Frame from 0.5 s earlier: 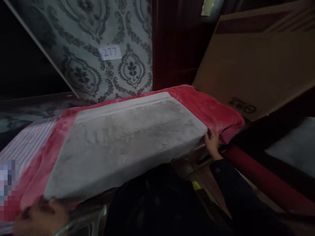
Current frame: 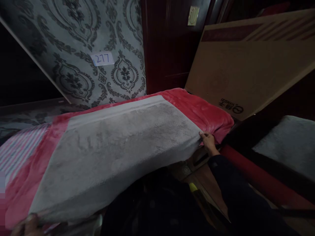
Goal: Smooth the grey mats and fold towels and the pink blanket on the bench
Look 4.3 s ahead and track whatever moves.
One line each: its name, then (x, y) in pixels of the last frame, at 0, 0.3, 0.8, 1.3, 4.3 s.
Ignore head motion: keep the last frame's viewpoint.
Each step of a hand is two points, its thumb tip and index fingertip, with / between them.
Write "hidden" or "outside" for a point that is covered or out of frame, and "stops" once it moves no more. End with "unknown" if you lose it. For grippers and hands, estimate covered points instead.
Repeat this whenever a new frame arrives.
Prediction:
grey plush mat: (123, 144) (124, 142) (129, 139) stops
right hand: (198, 131)/(200, 135) (201, 130)/(200, 131) (165, 135)/(164, 128) (150, 138)/(149, 130) (172, 127)/(173, 122)

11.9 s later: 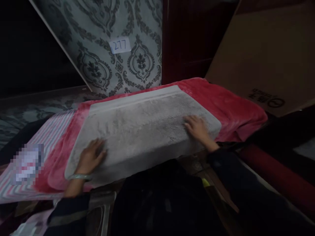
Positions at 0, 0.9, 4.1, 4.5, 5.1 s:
left hand: (107, 149)/(105, 139) (127, 139)/(127, 131) (100, 120)/(95, 118) unknown
right hand: (186, 124)/(184, 118) (197, 115)/(200, 110) (172, 130)/(171, 121) (171, 127)/(171, 121) (170, 125)/(169, 118)

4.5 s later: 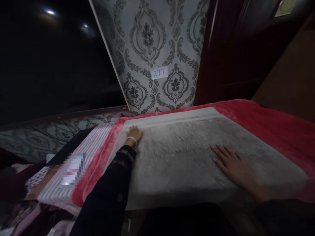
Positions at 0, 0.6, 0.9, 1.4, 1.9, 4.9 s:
right hand: (214, 159)/(212, 148) (214, 156)/(211, 146) (215, 156)/(213, 146) (235, 155)/(234, 146) (264, 153)/(264, 148) unknown

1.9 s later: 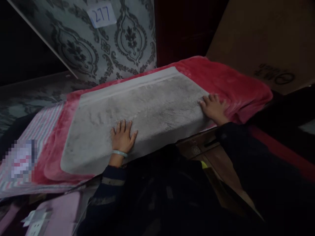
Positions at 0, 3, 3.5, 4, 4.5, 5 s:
left hand: (135, 131)/(131, 121) (87, 150)/(78, 146) (112, 124)/(108, 116) (88, 125)/(83, 120) (88, 122)/(82, 118) (86, 122)/(81, 117)

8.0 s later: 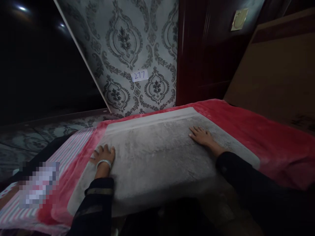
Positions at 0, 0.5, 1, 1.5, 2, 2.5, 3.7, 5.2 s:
left hand: (112, 146)/(107, 145) (113, 145)/(106, 143) (113, 145)/(107, 144) (114, 145)/(108, 144) (114, 144)/(108, 144) (115, 145)/(109, 144) (98, 178)/(92, 171) (117, 136)/(115, 132)
right hand: (189, 133)/(189, 128) (173, 130)/(172, 124) (206, 131)/(207, 125) (207, 146)/(203, 137) (185, 168)/(178, 152) (171, 185)/(163, 167) (176, 160)/(173, 152) (183, 123)/(185, 119)

